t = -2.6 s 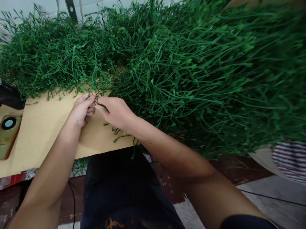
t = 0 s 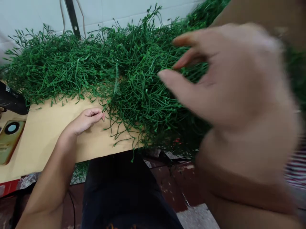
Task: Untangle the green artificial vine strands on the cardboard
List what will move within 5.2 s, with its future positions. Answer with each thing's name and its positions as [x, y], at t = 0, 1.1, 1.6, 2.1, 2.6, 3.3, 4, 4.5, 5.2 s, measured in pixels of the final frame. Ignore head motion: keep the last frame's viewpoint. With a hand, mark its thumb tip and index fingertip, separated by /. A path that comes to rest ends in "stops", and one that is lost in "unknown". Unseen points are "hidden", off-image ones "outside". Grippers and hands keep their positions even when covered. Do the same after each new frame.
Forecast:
tangled bunch of green vine strands: [104, 113] [93, 104] [91, 105] [76, 112] [90, 105] [88, 106] [91, 104] [90, 105] [84, 112]
left hand: [107, 116]/[103, 122] [91, 102]/[89, 108] [87, 100]/[85, 105] [80, 97]/[77, 102] [93, 108]/[95, 105] [87, 104]/[87, 102] [90, 99]/[90, 109] [89, 99]/[85, 101] [89, 103]/[85, 105]
right hand: [159, 78]/[155, 57] [99, 107]/[99, 101] [98, 92]/[97, 94] [110, 71]/[112, 76] [99, 89]/[98, 84] [89, 109]/[97, 97] [97, 103]/[95, 102] [96, 106]/[90, 101] [86, 115]/[83, 110]

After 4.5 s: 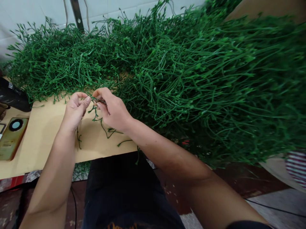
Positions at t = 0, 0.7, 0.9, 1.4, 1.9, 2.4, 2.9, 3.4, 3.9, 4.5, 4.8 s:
tangled bunch of green vine strands: [93, 103] [87, 111] [84, 107] [80, 114] [82, 113] [86, 107] [88, 105] [88, 102] [86, 105] [83, 104] [89, 101]
curved green vine strand: hidden hidden hidden hidden hidden [93, 140] [86, 149] stops
left hand: [92, 97]/[88, 99] [92, 101]/[87, 103] [82, 91]/[78, 99] [78, 95]/[76, 99] [82, 92]/[80, 97] [89, 92]/[83, 99] [91, 91]/[89, 98] [87, 85]/[87, 94] [88, 89]/[87, 96] [79, 89]/[79, 95] [87, 90]/[87, 97]
right hand: [100, 104]/[93, 99] [89, 114]/[86, 109] [93, 107]/[94, 106] [86, 128]/[84, 128] [107, 103]/[103, 99] [89, 101]/[91, 106] [92, 102]/[94, 104] [92, 99]/[92, 96] [87, 105]/[90, 108] [92, 101]/[93, 108] [95, 96]/[98, 98]

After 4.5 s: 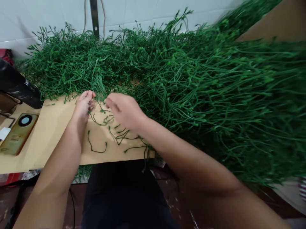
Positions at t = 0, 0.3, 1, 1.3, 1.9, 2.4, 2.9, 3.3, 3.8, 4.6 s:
tangled bunch of green vine strands: [94, 105] [100, 103] [101, 104] [103, 101] [101, 103] [102, 102] [102, 103] [102, 103] [104, 102] [97, 103]
left hand: [92, 90]/[92, 96] [100, 92]/[99, 99] [101, 95]/[99, 100] [101, 94]/[99, 100] [102, 94]/[97, 100] [110, 98]/[102, 101] [108, 98]/[102, 102] [106, 99]/[103, 103] [107, 101]/[105, 103] [98, 97]/[97, 99]
right hand: [107, 103]/[105, 110] [107, 99]/[110, 101] [101, 99]/[108, 102] [109, 92]/[110, 95] [101, 100]/[107, 99] [102, 105]/[106, 101] [105, 98]/[109, 103] [107, 96]/[112, 99] [108, 100]/[113, 102] [100, 112]/[108, 117]

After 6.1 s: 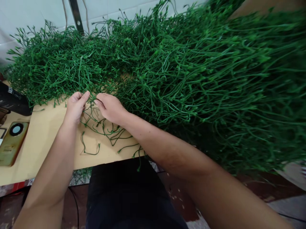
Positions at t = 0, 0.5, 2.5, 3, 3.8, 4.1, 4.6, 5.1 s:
tangled bunch of green vine strands: [91, 103] [89, 105] [86, 108] [93, 105] [100, 106] [91, 108] [93, 104] [83, 107]
left hand: [89, 92]/[82, 101] [87, 92]/[86, 101] [86, 93]/[87, 103] [94, 99]/[92, 106] [97, 99]/[97, 104] [91, 94]/[91, 100] [93, 92]/[92, 101] [79, 90]/[80, 98]
right hand: [96, 101]/[96, 105] [92, 106]/[94, 110] [204, 25]/[188, 66] [93, 100]/[95, 99] [110, 101]/[115, 106] [125, 88]/[127, 90] [96, 97]/[99, 102] [96, 121]/[98, 125]

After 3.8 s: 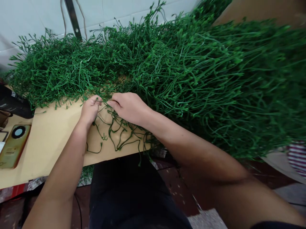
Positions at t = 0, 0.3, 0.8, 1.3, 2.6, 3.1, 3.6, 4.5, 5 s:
tangled bunch of green vine strands: [100, 106] [92, 109] [94, 104] [83, 108] [78, 110] [77, 113] [82, 118] [44, 117] [7, 178]
left hand: [97, 100]/[97, 104] [91, 95]/[92, 101] [93, 94]/[92, 102] [79, 92]/[81, 99] [65, 84]/[70, 97] [55, 86]/[64, 100] [62, 76]/[74, 94] [8, 80]/[24, 91] outside/[14, 155]
right hand: [110, 100]/[114, 106] [123, 88]/[125, 90] [96, 98]/[99, 102] [98, 119]/[100, 123] [222, 29]/[198, 62] [75, 121]/[75, 98] [86, 113]/[92, 109] [141, 124]/[147, 132] unknown

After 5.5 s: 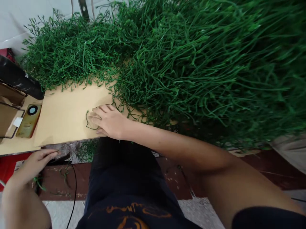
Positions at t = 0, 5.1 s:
curved green vine strand: [88, 127] [105, 116]

